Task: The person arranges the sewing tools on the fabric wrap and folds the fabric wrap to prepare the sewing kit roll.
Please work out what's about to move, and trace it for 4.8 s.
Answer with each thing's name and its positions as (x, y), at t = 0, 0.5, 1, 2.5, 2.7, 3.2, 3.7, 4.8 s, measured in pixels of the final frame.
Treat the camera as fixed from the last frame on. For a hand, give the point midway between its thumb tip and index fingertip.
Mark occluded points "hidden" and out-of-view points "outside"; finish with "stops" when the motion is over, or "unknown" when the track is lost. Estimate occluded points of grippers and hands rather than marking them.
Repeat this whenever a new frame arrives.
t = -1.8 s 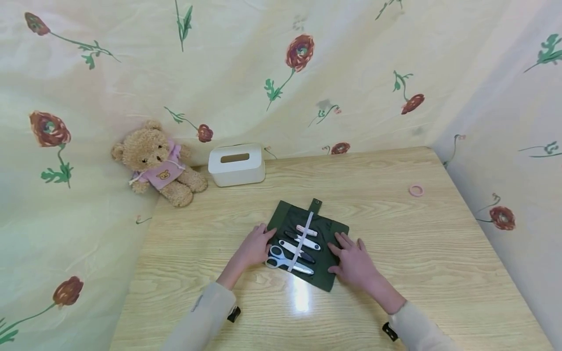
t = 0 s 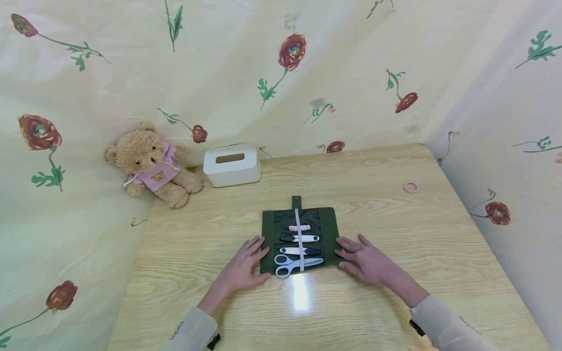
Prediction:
dark green fabric sewing kit wrap: (301, 241) (301, 239) (300, 233) (300, 230) (299, 231) (299, 230) (298, 228) (298, 225)
left hand: (279, 262) (280, 260) (275, 251) (288, 241) (287, 240) (287, 242) (287, 243) (282, 225)
right hand: (347, 259) (346, 254) (346, 244) (332, 231) (329, 239) (325, 245) (325, 241) (330, 218)

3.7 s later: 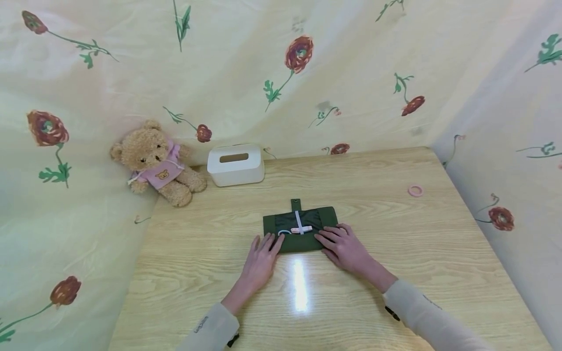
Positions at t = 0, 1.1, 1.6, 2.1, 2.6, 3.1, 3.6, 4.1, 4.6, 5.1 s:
left hand: (290, 244) (285, 227) (283, 217) (280, 221) (299, 234) (307, 239) stops
right hand: (328, 244) (333, 220) (333, 209) (333, 208) (335, 216) (338, 220) (328, 210) (313, 205) (313, 211) (314, 219)

